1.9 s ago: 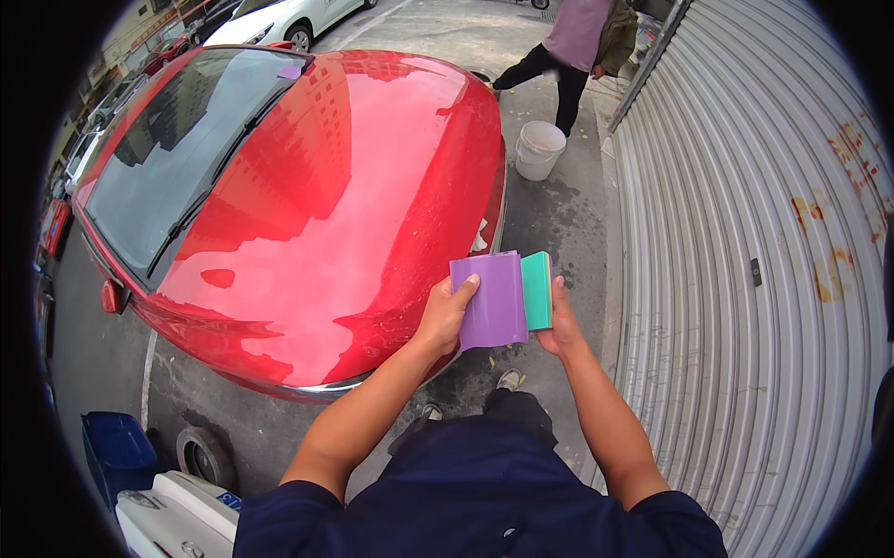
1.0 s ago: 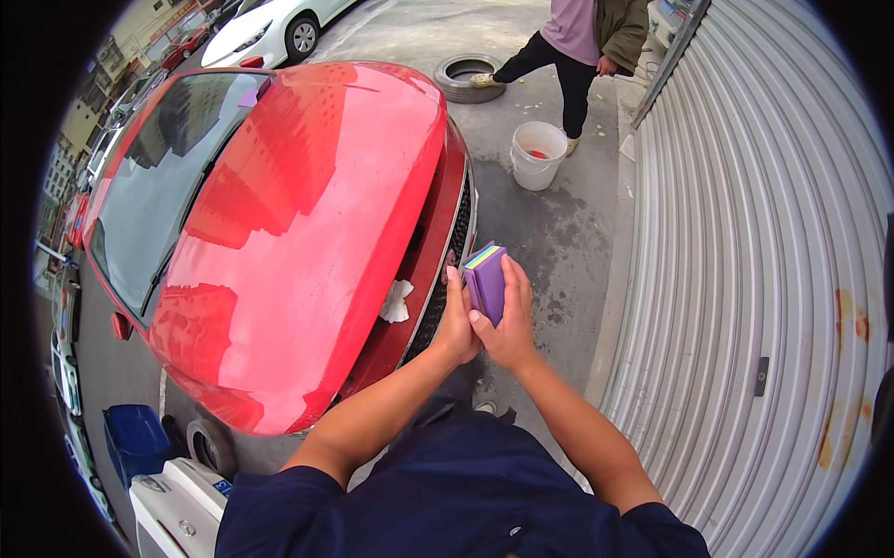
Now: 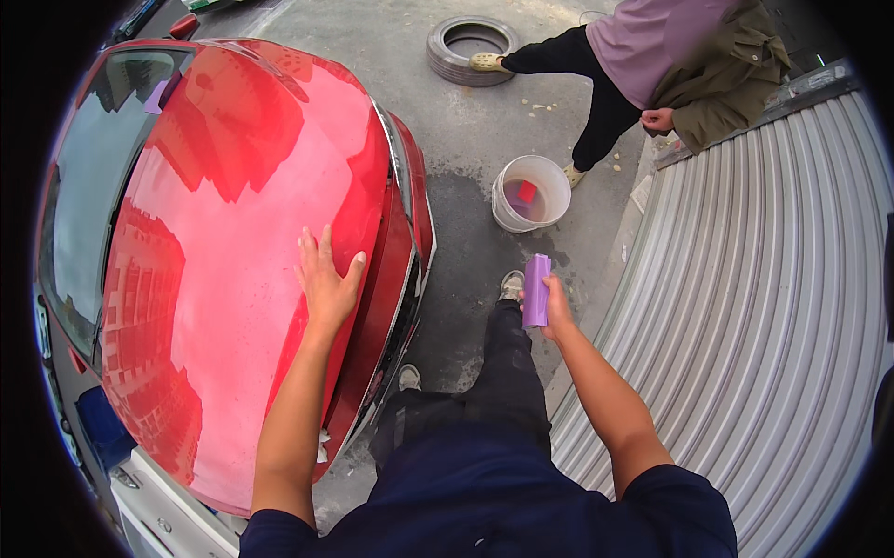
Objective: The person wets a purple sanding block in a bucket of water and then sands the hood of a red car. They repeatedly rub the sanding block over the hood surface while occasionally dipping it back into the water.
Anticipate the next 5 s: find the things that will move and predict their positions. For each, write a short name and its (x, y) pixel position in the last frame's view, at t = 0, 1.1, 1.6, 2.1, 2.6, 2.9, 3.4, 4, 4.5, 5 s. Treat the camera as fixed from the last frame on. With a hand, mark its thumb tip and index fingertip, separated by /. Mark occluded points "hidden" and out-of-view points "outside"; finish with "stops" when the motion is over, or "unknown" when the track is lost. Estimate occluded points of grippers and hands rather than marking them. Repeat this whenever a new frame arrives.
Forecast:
purple sandpaper sheet: (536, 290) hidden (495, 189) (297, 401) (335, 378) (439, 347) (552, 388) (398, 470) (368, 495) (303, 478)
right hand: (543, 274)/(534, 270) (513, 225)/(510, 215) (511, 203)/(483, 188) (317, 407)/(280, 396) (318, 381)/(301, 345) (416, 338)/(418, 302) (548, 370)/(554, 353) (384, 459)/(394, 436) (360, 486)/(372, 475) (301, 482)/(306, 475)

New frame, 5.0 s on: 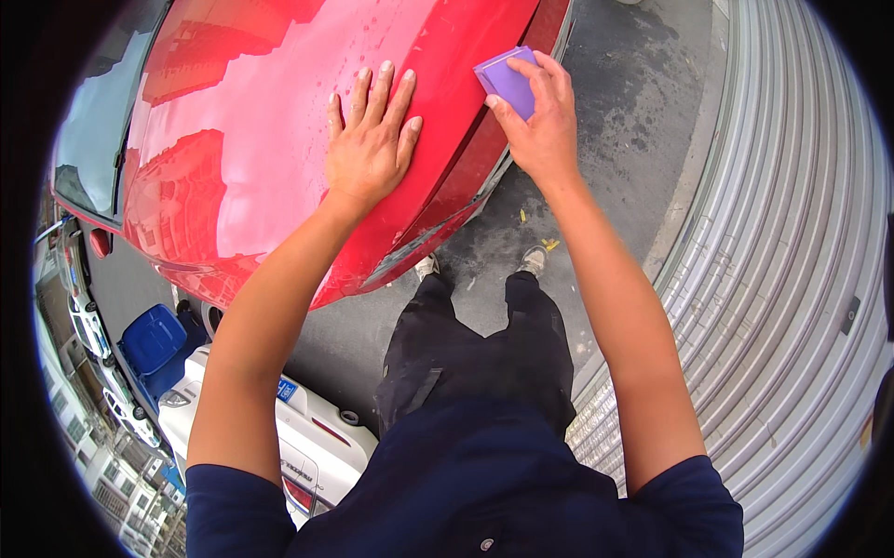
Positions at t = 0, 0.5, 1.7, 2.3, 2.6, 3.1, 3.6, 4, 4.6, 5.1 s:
purple sandpaper sheet: (508, 84) (499, 102) (516, 66) (514, 69) (507, 86) (499, 105) (468, 160) (458, 172) (512, 72) (532, 16)
right hand: (497, 104)/(518, 70) (480, 112)/(505, 86) (497, 96)/(519, 70) (502, 90)/(523, 64) (496, 101)/(514, 73) (492, 111)/(510, 85) (459, 185)/(469, 154) (446, 188)/(455, 158) (501, 100)/(517, 71) (525, 31)/(531, 5)

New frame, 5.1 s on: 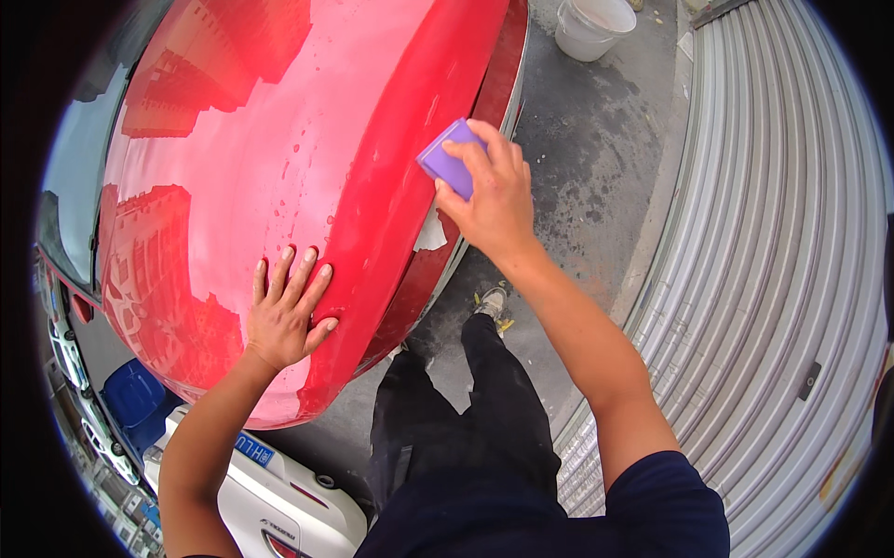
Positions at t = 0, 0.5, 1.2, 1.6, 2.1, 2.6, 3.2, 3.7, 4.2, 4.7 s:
purple sandpaper sheet: (450, 159) (458, 131) (494, 83) (500, 63) outside (512, 6) outside outside outside outside
left hand: (328, 319)/(321, 268) (330, 322)/(320, 274) (338, 337)/(329, 288) (441, 123)/(425, 65) (458, 22)/outside (457, 19)/outside (465, 39)/outside (472, 43)/outside (476, 43)/(446, 0) outside
right hand: (442, 180)/(449, 144) (454, 166)/(457, 128) (494, 114)/(492, 80) (503, 76)/(497, 44) (518, 22)/outside (514, 19)/outside outside outside outside outside

